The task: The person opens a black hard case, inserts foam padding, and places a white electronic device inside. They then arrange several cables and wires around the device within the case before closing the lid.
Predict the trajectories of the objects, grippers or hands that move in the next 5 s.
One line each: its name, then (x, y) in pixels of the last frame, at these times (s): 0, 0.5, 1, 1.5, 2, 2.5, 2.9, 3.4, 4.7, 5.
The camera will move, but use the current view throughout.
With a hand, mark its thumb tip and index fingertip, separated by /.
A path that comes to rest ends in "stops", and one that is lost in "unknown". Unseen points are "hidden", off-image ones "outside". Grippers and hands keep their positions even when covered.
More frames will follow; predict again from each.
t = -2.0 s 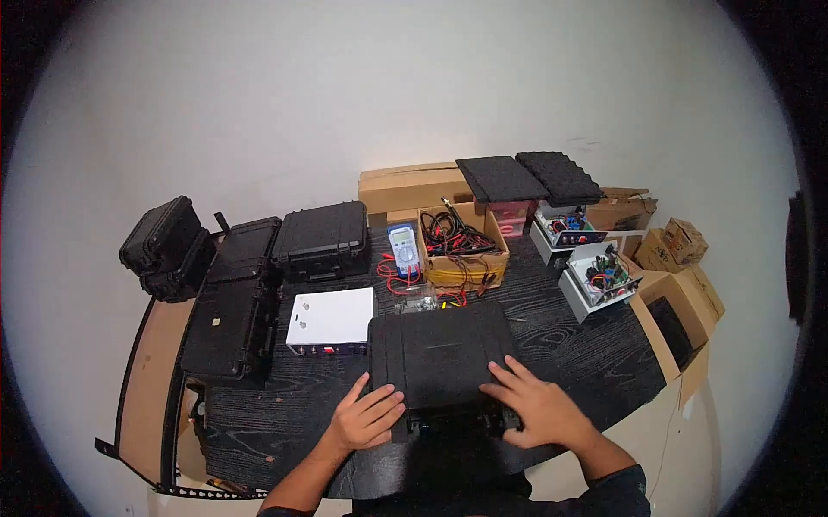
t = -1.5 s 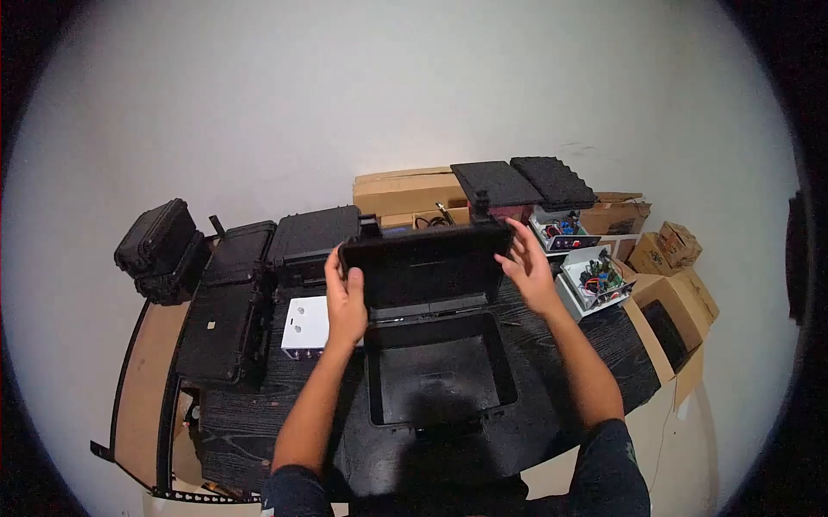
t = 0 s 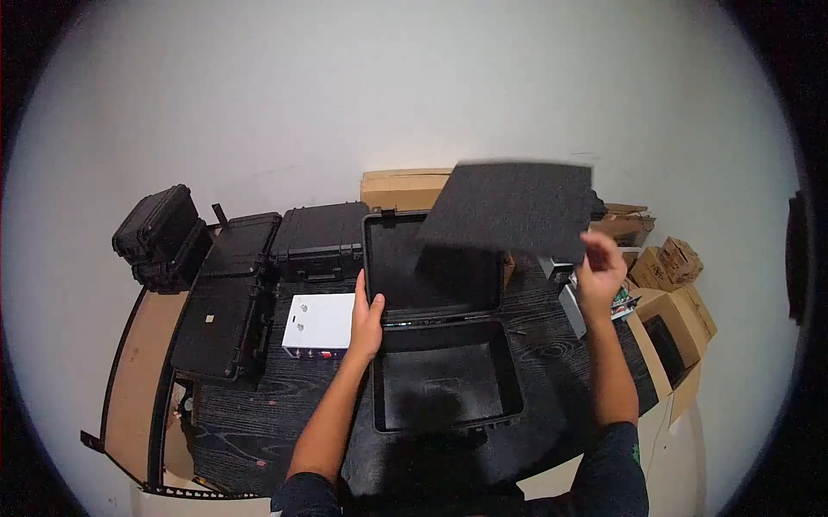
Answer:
flat black foam sheet: (511, 209) (451, 378) (436, 385) (434, 383) (443, 383) stops
egg-crate foam sheet: (566, 189) (566, 189) (566, 189) (566, 189) (566, 189) (563, 185) (564, 187) (580, 150) (434, 266) (434, 264)
left hand: (380, 293)/(363, 270) (359, 290)/(363, 269) (364, 292)/(363, 271) (370, 293)/(364, 271) (378, 294)/(364, 271) (382, 295)/(364, 270) (381, 296)/(364, 271) (382, 297)/(365, 271) (409, 319)/(392, 272) (400, 311)/(384, 277)
right hand: (577, 250)/(582, 234) (520, 384)/(512, 367) (474, 422)/(448, 394) (436, 419)/(424, 397) (508, 274)/(506, 267) (557, 210)/(570, 200) (562, 199)/(567, 200) (604, 165)/(604, 169) (490, 312)/(491, 305) (488, 313)/(489, 306)

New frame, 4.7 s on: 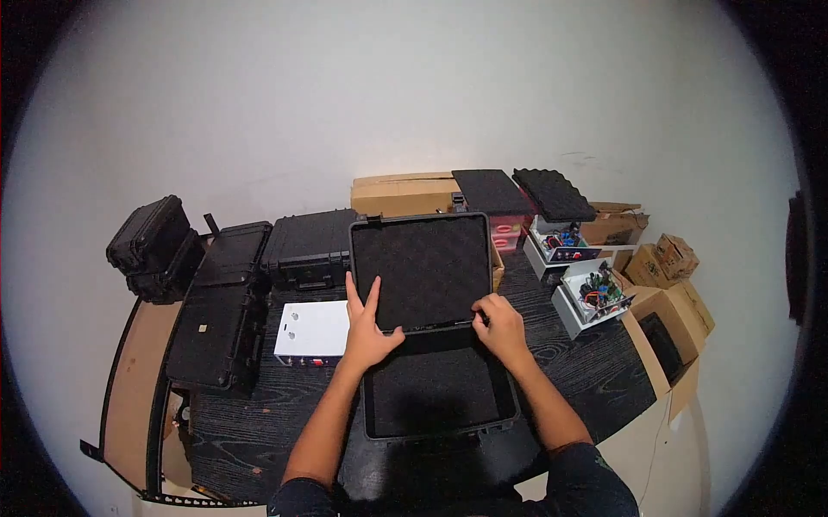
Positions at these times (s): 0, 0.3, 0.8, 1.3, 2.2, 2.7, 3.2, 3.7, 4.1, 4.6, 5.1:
black foam frame insert: hidden hidden hidden (659, 333) (659, 338) (663, 336) (684, 315) (660, 243) (496, 320) (446, 373) (447, 379)
left hand: (397, 325)/(379, 279) (388, 317)/(371, 284) (401, 323)/(395, 316) (404, 327)/(400, 320) (407, 330)/(403, 321) (407, 331)/(402, 321) (409, 333)/(403, 321) (409, 333)/(402, 320) (373, 309)/(376, 286) (384, 339)/(379, 315) (388, 339)/(383, 316)
right hand: (479, 316)/(480, 309) (477, 317)/(478, 310) (499, 308)/(501, 299) (661, 325)/(665, 327) (654, 351)/(663, 354) (667, 358)/(670, 361) (714, 313)/(720, 311) (710, 230)/(714, 223) (571, 272)/(566, 256) (498, 348)/(499, 342) (506, 350)/(503, 333)

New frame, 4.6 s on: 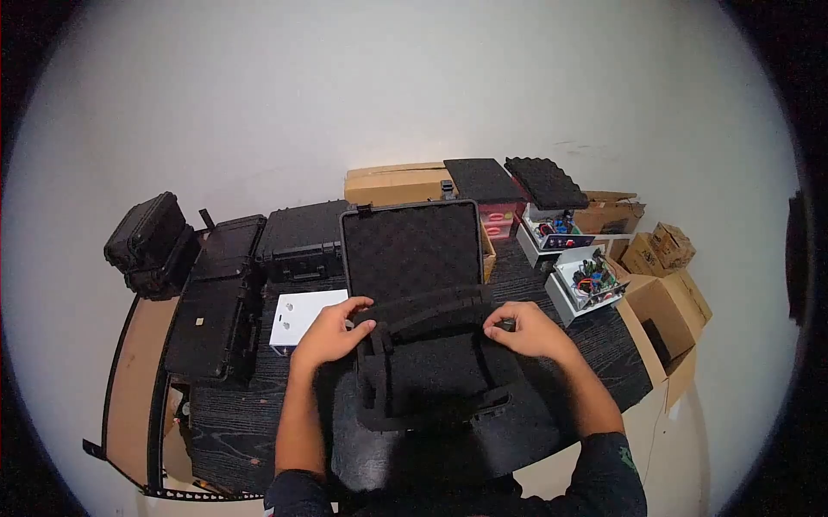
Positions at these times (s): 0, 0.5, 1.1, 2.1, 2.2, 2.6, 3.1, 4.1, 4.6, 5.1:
black foam frame insert: (433, 358) (437, 364) (457, 364) (429, 374) (420, 376) (383, 390) (359, 380) (382, 373) stops
white electronic device: (308, 321) (308, 321) (308, 321) (308, 321) (308, 321) (310, 321) (308, 321) (442, 360) (440, 366) (436, 367)
left hand: (374, 326)/(370, 303) (379, 326)/(374, 303) (387, 421)/(370, 403) (412, 402)/(404, 372) (408, 397)/(403, 370) (402, 397)/(405, 378) (405, 394)/(405, 371) (376, 366)/(373, 342) stops
right hand: (488, 334)/(489, 328) (496, 337)/(493, 319) (496, 336)/(491, 330) (455, 372)/(452, 329) (436, 367)/(427, 326) (312, 355)/(297, 302) (312, 353)/(284, 296) (469, 387)/(418, 319) (447, 395)/(411, 335) (447, 405)/(409, 352)

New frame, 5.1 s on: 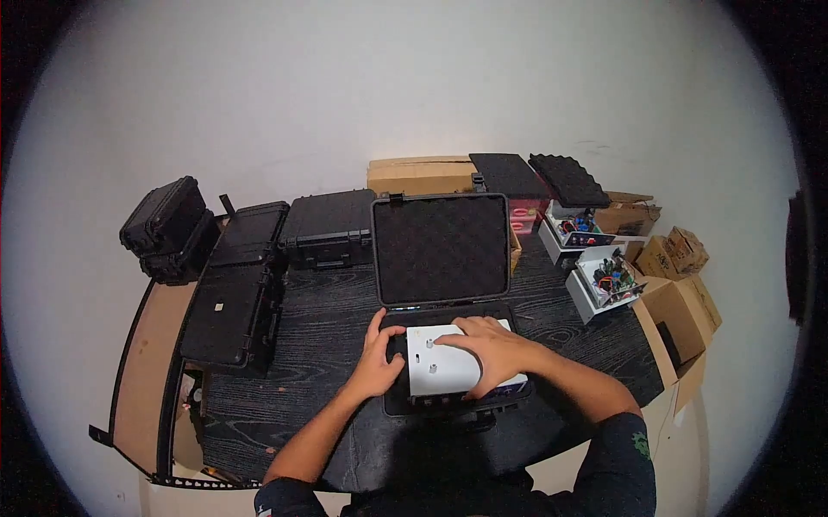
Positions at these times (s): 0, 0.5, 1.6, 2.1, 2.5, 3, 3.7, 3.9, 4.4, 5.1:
black hard case: (446, 306) (446, 306) (414, 303) stops
white electronic device: (463, 358) (460, 363) (426, 361) stops
left hand: (399, 358)/(402, 329) (401, 356)/(404, 329) (360, 343)/(367, 318) (418, 396)/(433, 336) (416, 397)/(439, 333) (433, 390)/(432, 346) (428, 366)/(429, 350) stops
right hand: (473, 396)/(438, 342) (469, 401)/(438, 350) (473, 343)/(469, 317) (478, 399)/(485, 390) (484, 399)/(492, 389) (502, 271)/(503, 262) (489, 201)/(488, 211) (503, 192)/(500, 200) (529, 198)/(528, 212) (454, 239)/(451, 230)

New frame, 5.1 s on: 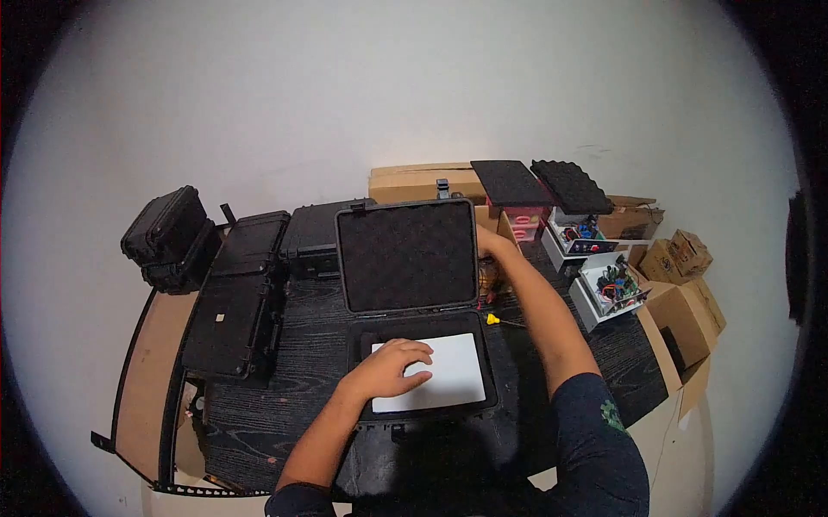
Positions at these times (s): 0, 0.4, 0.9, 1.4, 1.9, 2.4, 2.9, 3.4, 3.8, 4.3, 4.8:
red and black test leads: hidden hidden hidden hidden hidden hidden hidden hidden (496, 235) (525, 266) (464, 356)
black cable with copper clamp: hidden (485, 210) (503, 230) (505, 257) (511, 264) (511, 265) (539, 255) (510, 326) stops
right hand: (455, 248)/(452, 239) (494, 203)/(494, 204) (505, 214)/(504, 211) (495, 242)/(498, 230) (500, 246)/(506, 241) (509, 230)/(506, 225) (536, 209)/(524, 206) (502, 246)/(502, 234) (498, 217)/(499, 208) (542, 221)/(527, 225) (455, 309)/(440, 318)

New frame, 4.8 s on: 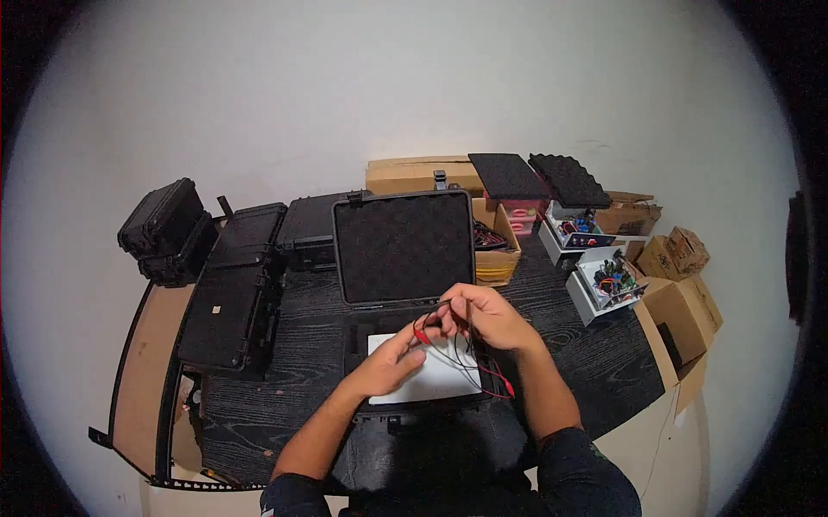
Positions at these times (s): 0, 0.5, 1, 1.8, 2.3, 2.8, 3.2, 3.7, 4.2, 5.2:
red and black test leads: (461, 346) (454, 341) (463, 339) (473, 348) (439, 332) (448, 346) (449, 349) (444, 347) (428, 337) (432, 344)
left hand: (427, 351)/(434, 317) (394, 317)/(421, 322) (377, 313)/(405, 314) (427, 355)/(438, 365) (335, 301)/(359, 299) (375, 313)/(404, 306) (390, 320)/(414, 318) (380, 320)/(409, 321) (351, 304)/(375, 313) (356, 302)/(379, 290)
right hand: (452, 299)/(437, 308) (501, 287)/(489, 287) (539, 252)/(529, 270) (486, 270)/(482, 293) (535, 291)/(539, 277) (526, 319)/(518, 302) (526, 305)/(532, 289) (481, 297)/(482, 284) (462, 293)/(459, 293) (501, 300)/(493, 304)

